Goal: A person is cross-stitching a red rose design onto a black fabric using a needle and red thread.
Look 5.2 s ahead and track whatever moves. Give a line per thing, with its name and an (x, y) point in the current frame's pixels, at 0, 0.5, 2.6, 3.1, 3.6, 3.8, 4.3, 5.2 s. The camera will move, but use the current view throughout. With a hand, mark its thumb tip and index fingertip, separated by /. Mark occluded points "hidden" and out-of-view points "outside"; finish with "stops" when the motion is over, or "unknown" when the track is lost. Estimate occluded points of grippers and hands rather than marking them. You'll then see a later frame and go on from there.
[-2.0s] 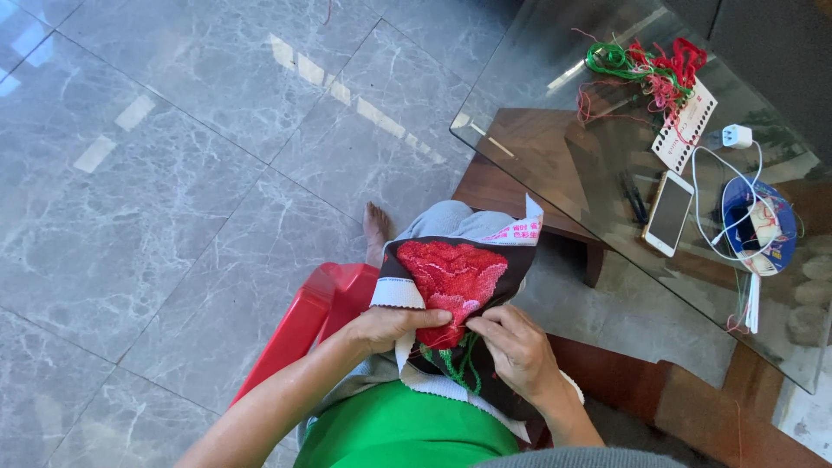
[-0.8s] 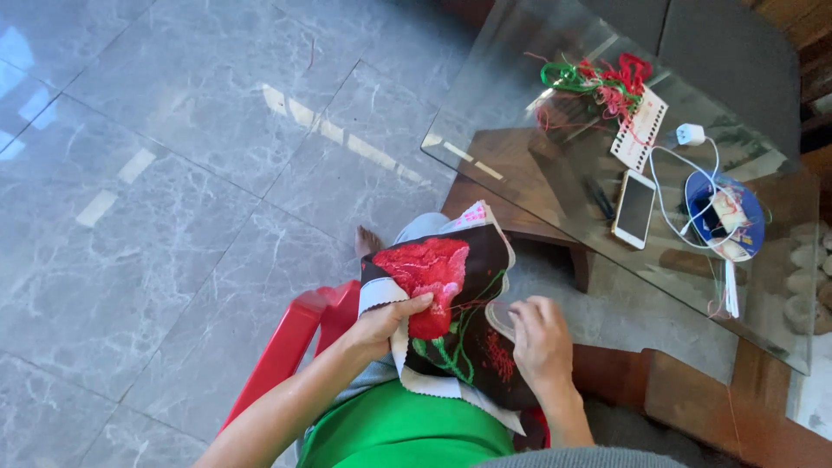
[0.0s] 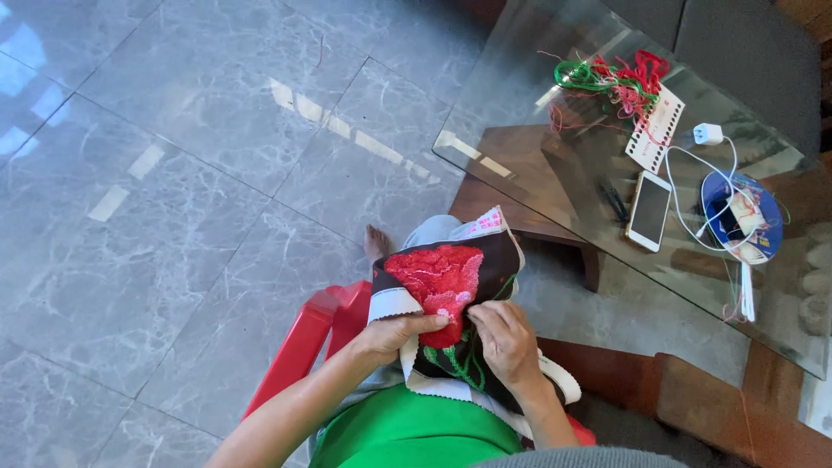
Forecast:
black fabric with red rose embroidery: (447, 302) (447, 303) (457, 311) stops
needle with red thread: (467, 311) (465, 310) hidden hidden (650, 426) (635, 337) (463, 336) (465, 330)
left hand: (446, 319)/(442, 301) (451, 314)/(446, 298) (455, 323)/(452, 306) (456, 328)/(455, 312) (455, 335)/(451, 321) (454, 332)/(452, 317) stops

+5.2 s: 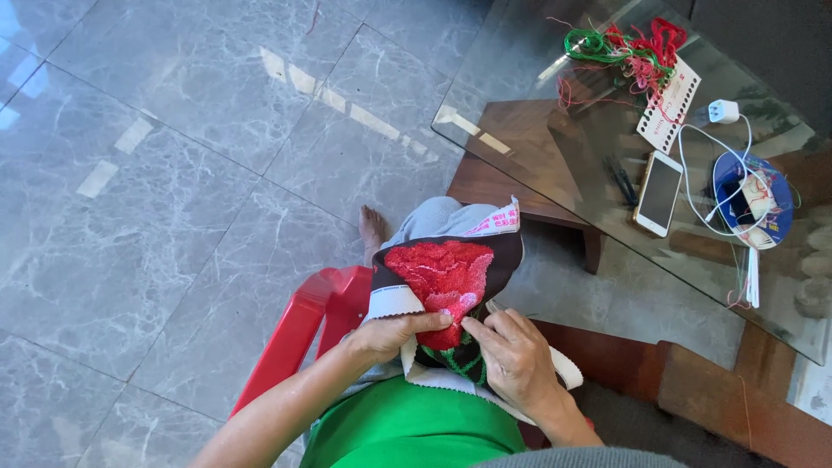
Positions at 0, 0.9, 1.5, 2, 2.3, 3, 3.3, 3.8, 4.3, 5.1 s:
right hand: (482, 328)/(466, 319) (483, 329)/(467, 318) (474, 331)/(462, 322) (468, 329)/(461, 323) (468, 332)/(462, 324) (465, 329)/(460, 323) (469, 334)/(464, 324) (475, 331)/(464, 321) (471, 328)/(461, 320) (457, 328)/(459, 313)

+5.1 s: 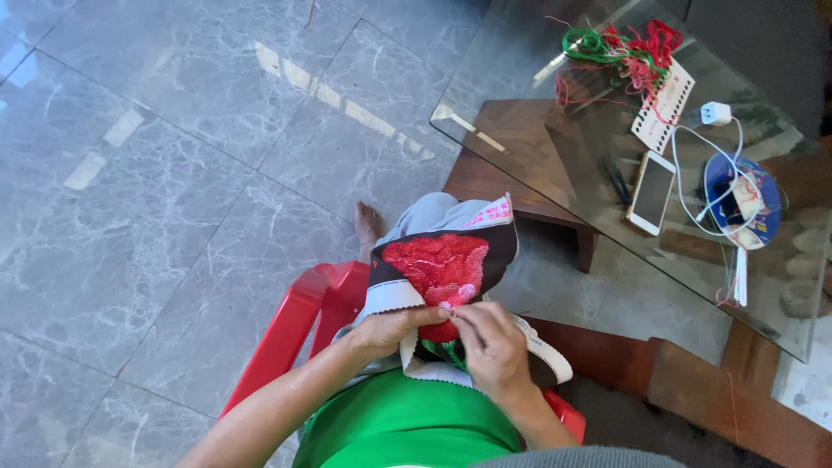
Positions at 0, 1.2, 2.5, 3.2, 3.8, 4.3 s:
needle with red thread: (451, 311) (604, 375) (457, 318) stops
left hand: (449, 311)/(446, 297) (435, 301)/(442, 279) (442, 312)/(442, 293) (443, 314)/(441, 299) (448, 325)/(439, 315) (445, 325)/(428, 327)
right hand: (454, 323)/(455, 308) (683, 387)/(678, 395) (471, 329)/(462, 315) (480, 326)/(462, 319) (472, 329)/(462, 322) (471, 329)/(457, 322)

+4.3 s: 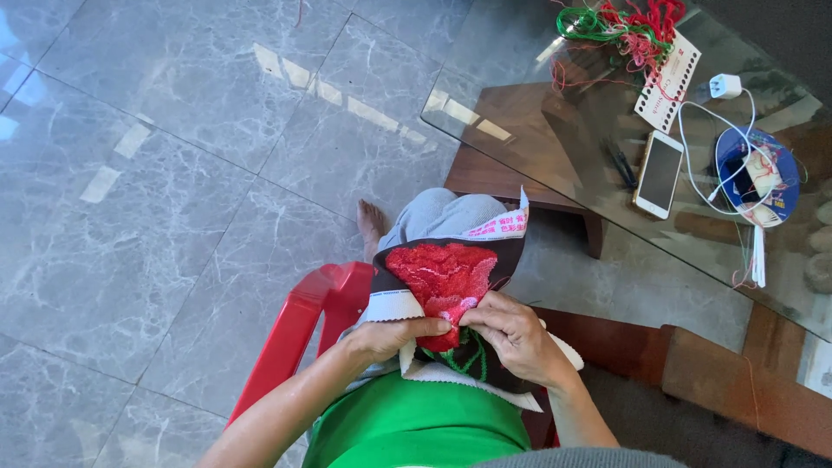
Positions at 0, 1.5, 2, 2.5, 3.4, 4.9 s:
needle with red thread: (458, 324) (437, 372) (515, 404) (611, 444) (524, 311) (464, 318)
left hand: (446, 324)/(429, 327) (451, 308)/(451, 298) (464, 305)/(456, 282) (457, 318)/(454, 279) (452, 324)/(440, 302) (449, 324)/(437, 288)
right hand: (471, 329)/(457, 322) (442, 369)/(442, 369) unknown

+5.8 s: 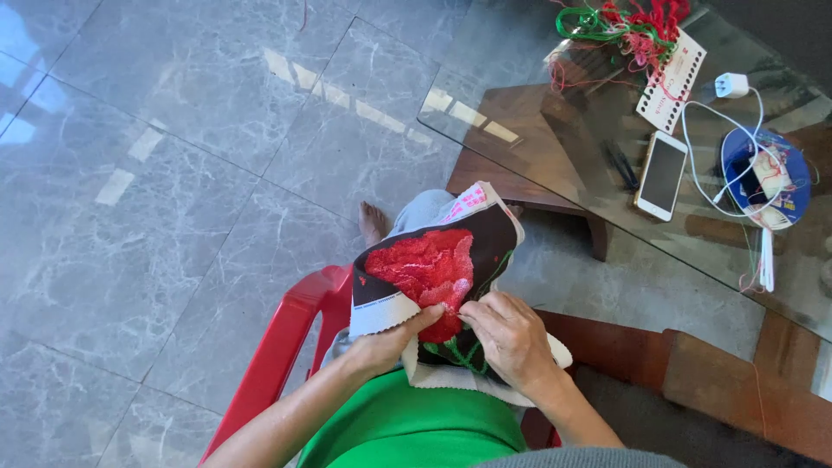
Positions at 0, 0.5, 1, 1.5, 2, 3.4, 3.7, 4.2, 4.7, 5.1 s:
black fabric with red rose embroidery: (437, 291) (450, 302) stops
needle with red thread: (458, 311) (462, 327) (459, 329) (458, 331) (458, 330) (446, 346) (447, 374) (464, 368) (480, 363) (465, 335)
left hand: (440, 307)/(435, 293) (451, 327)/(447, 309) (448, 327)/(436, 322) (448, 327)/(446, 308) (449, 327)/(437, 322) (452, 318)/(448, 314) (449, 313)/(451, 306) (452, 311)/(450, 300) (450, 319)/(439, 319) (448, 318)/(453, 302)
right hand: (462, 314)/(464, 311) (470, 331)/(465, 326) (468, 333)/(459, 329) (461, 334)/(460, 330) (471, 339)/(461, 329) (457, 344)/(452, 349) (453, 385)/(455, 385) outside (495, 377)/(486, 377) (472, 346)/(468, 336)

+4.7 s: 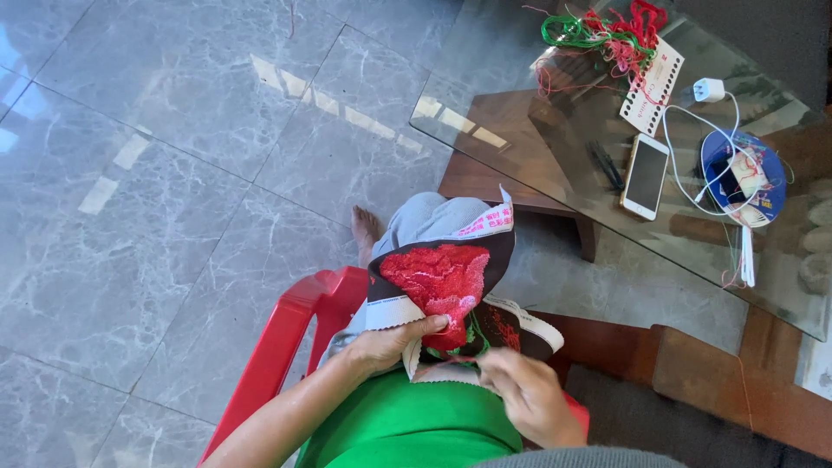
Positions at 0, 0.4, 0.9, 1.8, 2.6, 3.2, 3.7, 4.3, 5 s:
needle with red thread: (476, 360) (460, 334) (459, 329) (460, 328) (454, 330) (457, 331) (458, 332) (448, 318) (449, 318)
left hand: (445, 319)/(434, 319) (444, 318)/(448, 302) (442, 318)/(450, 305) (444, 318)/(425, 337) (444, 331)/(439, 326) (445, 331)/(444, 316) (449, 331)/(448, 314) (449, 327)/(438, 333) (442, 328)/(439, 314)
right hand: (491, 373)/(482, 374) (468, 345)/(463, 335) (471, 342)/(463, 328) (473, 340)/(464, 327) (466, 335)/(458, 329) (468, 336)/(459, 331) (463, 335)/(464, 332) (459, 325)/(452, 317) (462, 332)/(454, 320)

